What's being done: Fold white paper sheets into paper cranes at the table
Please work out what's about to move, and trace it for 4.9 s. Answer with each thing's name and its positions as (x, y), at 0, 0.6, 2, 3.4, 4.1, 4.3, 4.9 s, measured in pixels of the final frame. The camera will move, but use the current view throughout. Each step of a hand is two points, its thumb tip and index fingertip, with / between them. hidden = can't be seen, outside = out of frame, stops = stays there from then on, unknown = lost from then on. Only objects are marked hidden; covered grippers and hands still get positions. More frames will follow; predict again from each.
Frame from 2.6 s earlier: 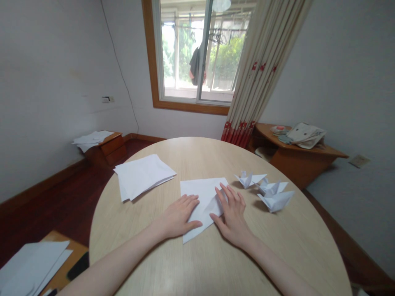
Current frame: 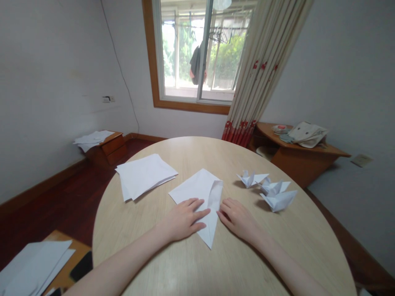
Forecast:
white square paper sheet: (201, 202) (201, 202) (201, 201) (206, 200) (206, 197) (206, 195) (204, 193)
left hand: (205, 226)/(210, 211) (204, 223)/(211, 212) (202, 218)/(209, 210) (208, 229)/(209, 214) (210, 257)/(214, 218) (209, 235)/(214, 216) (202, 209)/(200, 214)
right hand: (218, 209)/(221, 216) (216, 225)/(221, 233) (213, 241)/(222, 248) (217, 208)/(213, 209) (220, 213)/(219, 216) (222, 211)/(218, 214) (225, 212)/(215, 212)

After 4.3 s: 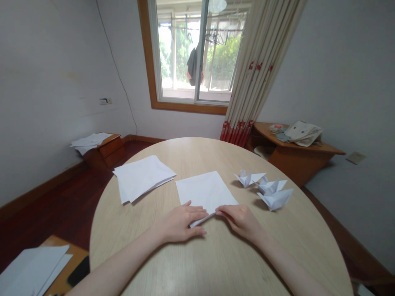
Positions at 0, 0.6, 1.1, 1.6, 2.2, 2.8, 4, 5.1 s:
left hand: (208, 236)/(212, 216) (200, 210)/(199, 215) (196, 205)/(197, 210) (194, 201)/(193, 207) (193, 200)/(193, 197) (200, 210)/(204, 206) (200, 215)/(205, 212) (197, 211)/(203, 195)
right hand: (220, 211)/(216, 215) (223, 212)/(214, 212) (234, 211)/(217, 210) (226, 215)/(218, 208) (214, 211)/(219, 219) (211, 213)/(212, 219) (210, 213)/(212, 219) (214, 221)/(197, 220)

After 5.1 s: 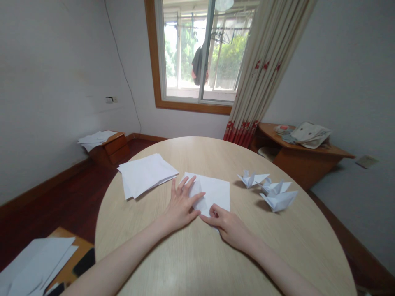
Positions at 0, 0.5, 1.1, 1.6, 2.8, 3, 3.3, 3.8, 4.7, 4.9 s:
left hand: (199, 209)/(205, 194) (199, 207)/(205, 192) (196, 205)/(203, 192) (196, 205)/(204, 193) (195, 199)/(202, 187) (192, 195)/(198, 185) (189, 195)/(193, 192) (191, 219)/(199, 203) (187, 190)/(184, 181) (187, 193)/(185, 182)
right hand: (215, 220)/(199, 218) (213, 221)/(203, 225) (219, 225)/(215, 235) (226, 239)/(232, 250) (213, 212)/(205, 201) (214, 212)/(205, 202) (217, 213)/(208, 202) (219, 215)/(210, 204) (228, 197)/(228, 184) (228, 198)/(232, 184)

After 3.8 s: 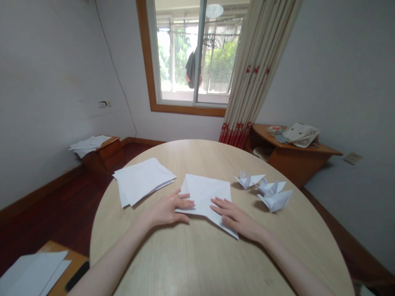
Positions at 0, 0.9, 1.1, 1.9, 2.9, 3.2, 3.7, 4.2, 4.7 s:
white square paper sheet: (207, 201) (208, 206) (208, 206) (207, 207) (207, 216) (207, 220) (207, 223) (204, 225) (203, 219)
left hand: (191, 225)/(198, 207) (185, 195)/(182, 185) (186, 197)/(183, 186) (181, 202)/(184, 184) (168, 181)/(180, 195) (170, 182)/(185, 204) (192, 202)/(194, 218) (197, 229)/(202, 222) (200, 223)/(203, 210)
right hand: (218, 218)/(209, 207) (226, 199)/(226, 187) (227, 200)/(230, 186) (229, 202)/(229, 185) (252, 195)/(234, 188) (250, 198)/(227, 201) (229, 213)/(215, 218) (210, 225)/(201, 212) (210, 221)/(201, 206)

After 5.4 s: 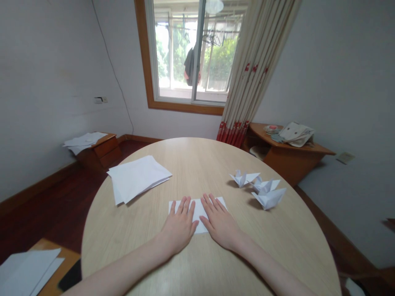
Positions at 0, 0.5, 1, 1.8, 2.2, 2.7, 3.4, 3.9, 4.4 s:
left hand: (196, 220)/(195, 203) (196, 221)/(193, 201) (200, 222)/(197, 202) (196, 237)/(201, 206) (184, 240)/(192, 200) (182, 234)/(191, 198) (183, 224)/(191, 201) (181, 206)/(188, 195) (181, 196)/(185, 189)
right hand: (200, 216)/(201, 200) (199, 216)/(210, 197) (201, 216)/(209, 194) (206, 207)/(208, 192) (204, 239)/(202, 199) (208, 238)/(207, 197) (209, 230)/(208, 198) (217, 210)/(212, 197) (212, 225)/(199, 214)

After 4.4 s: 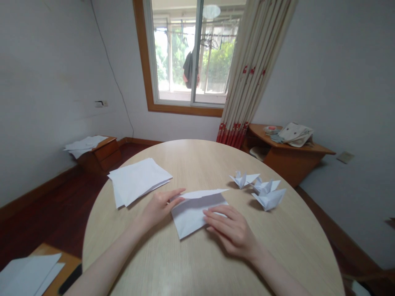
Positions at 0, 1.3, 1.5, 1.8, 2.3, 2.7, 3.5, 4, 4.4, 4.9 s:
white square paper sheet: (199, 211) (203, 205) (202, 203) (201, 205) (200, 204) (201, 203) (202, 201) (201, 207) stops
left hand: (182, 198)/(185, 191) (185, 206)/(189, 199) (185, 205)/(189, 201) (183, 205)/(189, 202) (189, 240)/(192, 202) (183, 231)/(193, 211) (185, 207)/(184, 211) (181, 196)/(183, 194) (180, 195)/(185, 188) (184, 200)/(190, 186)
right hand: (213, 226)/(200, 216) (207, 228)/(201, 217) (211, 221)/(205, 214) (214, 214)/(208, 212) (209, 245)/(204, 207) (210, 238)/(205, 207) (224, 217)/(215, 209) (227, 203)/(224, 184) (222, 202)/(231, 180) (216, 208)/(217, 188)

